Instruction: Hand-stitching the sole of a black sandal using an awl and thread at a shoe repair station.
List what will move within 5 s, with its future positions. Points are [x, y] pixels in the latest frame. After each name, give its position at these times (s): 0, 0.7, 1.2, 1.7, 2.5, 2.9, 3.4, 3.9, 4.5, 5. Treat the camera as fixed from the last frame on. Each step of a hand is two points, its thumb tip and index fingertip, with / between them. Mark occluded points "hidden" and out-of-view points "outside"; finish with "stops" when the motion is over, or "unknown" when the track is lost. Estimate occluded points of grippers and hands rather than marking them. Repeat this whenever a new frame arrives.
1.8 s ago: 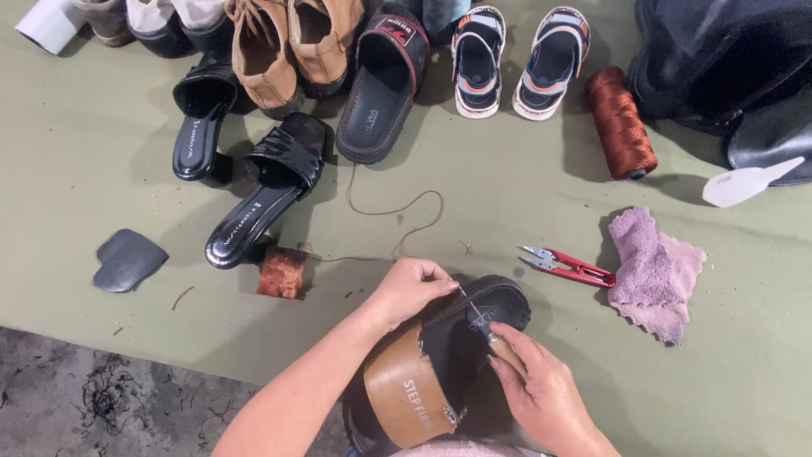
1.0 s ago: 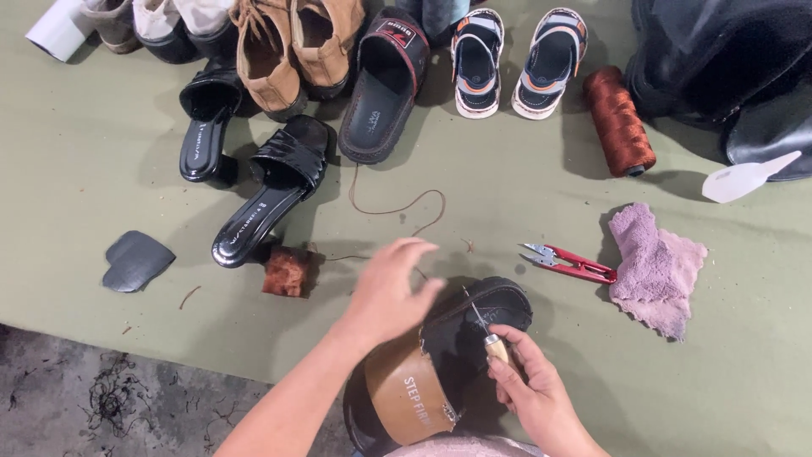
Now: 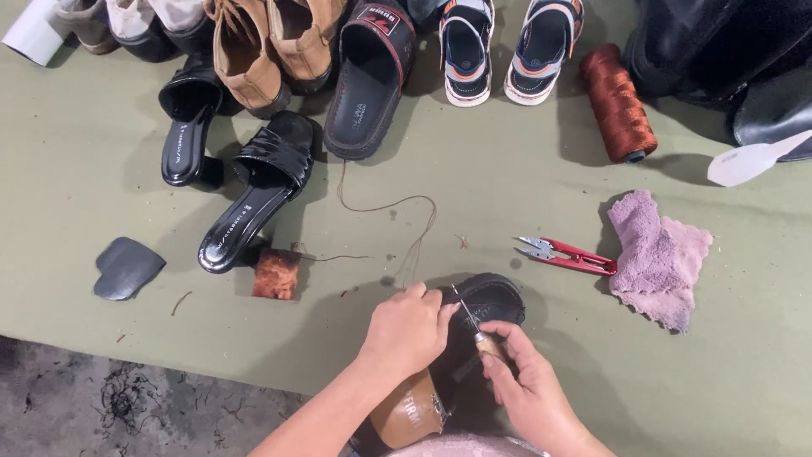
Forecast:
black sandal with tan strap: [439, 363] [442, 369] [440, 373] [440, 375] [440, 379] [440, 380] [449, 375] stops
wooden-handled awl: [486, 344] [494, 359] [499, 365] [502, 373] [507, 383] [508, 385] [529, 397] [530, 393] [528, 381] [528, 374]
strand of brown thread: [433, 216] [433, 216] [433, 216] [433, 216] [433, 216] [433, 220] [438, 248] stops
left hand: [450, 306]/[433, 313] [454, 307]/[433, 323] [458, 311]/[438, 320] [461, 316]/[440, 327] [465, 321]/[441, 333] [466, 322]/[442, 330] [462, 323]/[450, 299] [489, 329]/[488, 323] [485, 324]/[483, 329] [485, 335]/[489, 329]
right hand: [488, 358]/[480, 332] [497, 370]/[490, 349] [505, 376]/[497, 357] [508, 399]/[499, 361] [512, 402]/[502, 375] [511, 411]/[505, 373] [535, 419]/[525, 385] [536, 415]/[524, 379] [531, 402]/[524, 368] [533, 391]/[525, 362]

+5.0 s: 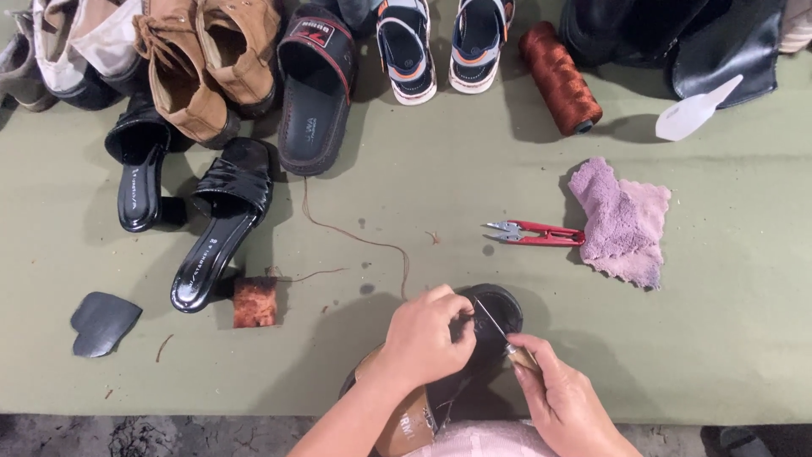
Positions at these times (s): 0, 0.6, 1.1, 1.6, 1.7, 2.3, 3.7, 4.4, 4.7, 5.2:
wooden-handled awl: [515, 354] [557, 362] [576, 281] stops
left hand: [466, 324]/[469, 318] [449, 323]/[464, 332] [441, 310]/[468, 313] [458, 319]/[470, 313] [460, 318]/[471, 311] [454, 317]/[471, 316] [457, 290]/[429, 314] [457, 287]/[447, 295] [473, 300]/[456, 307] [458, 271]/[457, 282]
right hand: [522, 370]/[511, 343] [564, 377]/[543, 351] [485, 332]/[498, 311] [488, 322]/[501, 324] [490, 323]/[499, 325] [481, 330]/[492, 334] [528, 363]/[534, 350] [521, 340]/[520, 343] [512, 341]/[512, 343] [506, 359]/[519, 374]

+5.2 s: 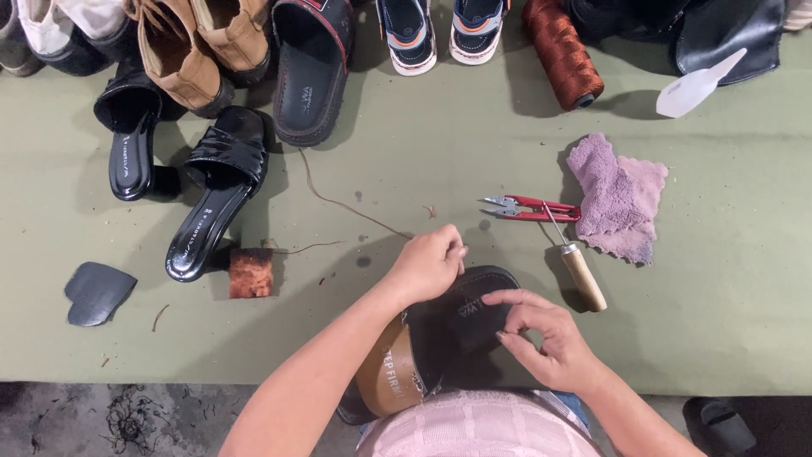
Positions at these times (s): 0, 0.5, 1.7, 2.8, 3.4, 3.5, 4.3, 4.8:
strand of brown thread: [406, 235] [390, 227] [465, 202] [464, 199] [461, 198] [461, 197] [443, 189] [444, 192]
left hand: [458, 247]/[456, 259] [443, 195]/[440, 207] [453, 261]/[454, 268] [440, 237]/[445, 248] [442, 235]/[436, 251] [442, 237]/[436, 253] [418, 227]/[420, 245] [419, 237]/[423, 254]
right hand: [504, 332]/[516, 347] [497, 330]/[509, 345] [520, 273]/[522, 293] [508, 274]/[509, 293] [568, 294]/[567, 292] [600, 292]/[590, 288] [564, 294]/[578, 259] [588, 286]/[589, 271]

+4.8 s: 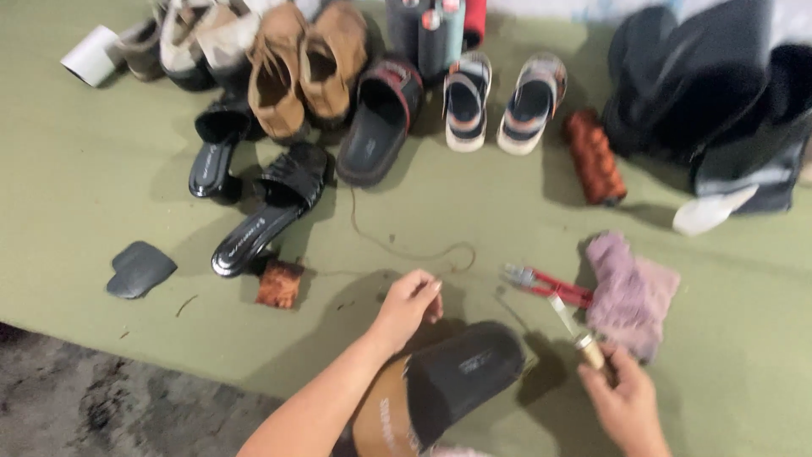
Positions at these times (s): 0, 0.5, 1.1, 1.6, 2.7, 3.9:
wooden-handled awl: [586, 344] [516, 396] [504, 380] [509, 384] [502, 382] [483, 360]
left hand: [436, 284]/[436, 299] [445, 358]/[452, 343] [452, 337]/[452, 322] stops
right hand: [585, 369]/[588, 355] [519, 419]/[514, 395] [508, 407]/[506, 367] [511, 407]/[508, 368] [508, 404]/[496, 364] [488, 394]/[477, 344]

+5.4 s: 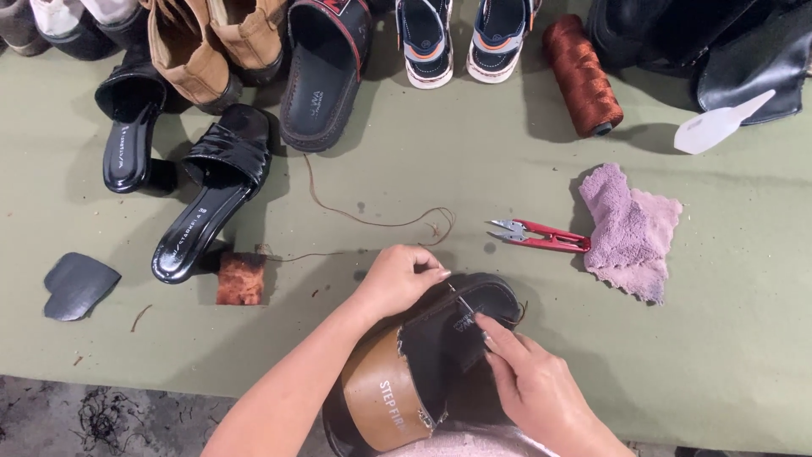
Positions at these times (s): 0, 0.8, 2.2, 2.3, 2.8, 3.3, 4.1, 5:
strand of brown thread: [445, 222] [334, 264] [327, 255] [327, 255] [327, 255] [327, 255] [333, 255] [342, 256]
left hand: [446, 271]/[438, 284] [294, 258]/[296, 264] [455, 309]/[464, 252] [455, 312]/[467, 272] [455, 306]/[440, 296] [454, 284]/[482, 267] [453, 283]/[443, 295] [459, 318]/[441, 296]

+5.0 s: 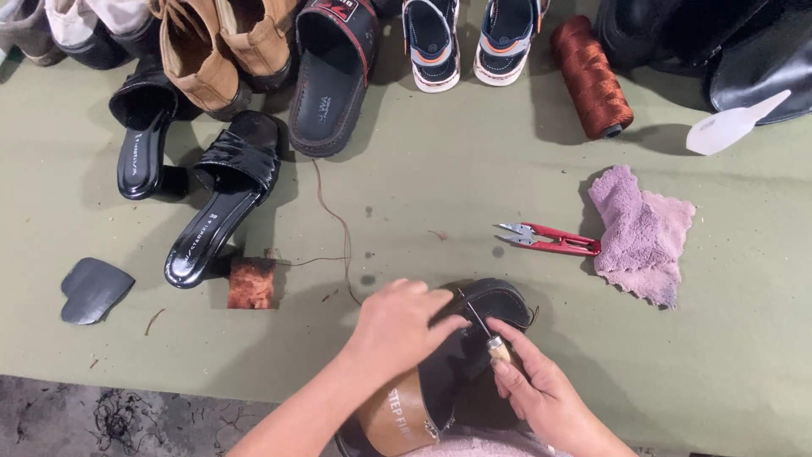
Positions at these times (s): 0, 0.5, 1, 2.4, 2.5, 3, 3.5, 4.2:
wooden-handled awl: [497, 348] [499, 356] [552, 410] [541, 370] [540, 370] [529, 377] [536, 375] [605, 349]
strand of brown thread: [348, 260] [348, 260] [477, 315] [401, 250] stops
left hand: [465, 323]/[447, 301] [456, 309]/[440, 325] [449, 296]/[431, 312] [481, 315]/[486, 312] [480, 315]/[486, 317] [466, 313]/[487, 300] [466, 325]/[483, 335] [472, 295]/[489, 279]
right hand: [500, 363]/[489, 321] [501, 370]/[487, 336] [554, 433]/[537, 392] [535, 392]/[526, 345] [536, 392]/[526, 346] [526, 399]/[519, 350] [530, 394]/[520, 349] [595, 371]/[593, 326]

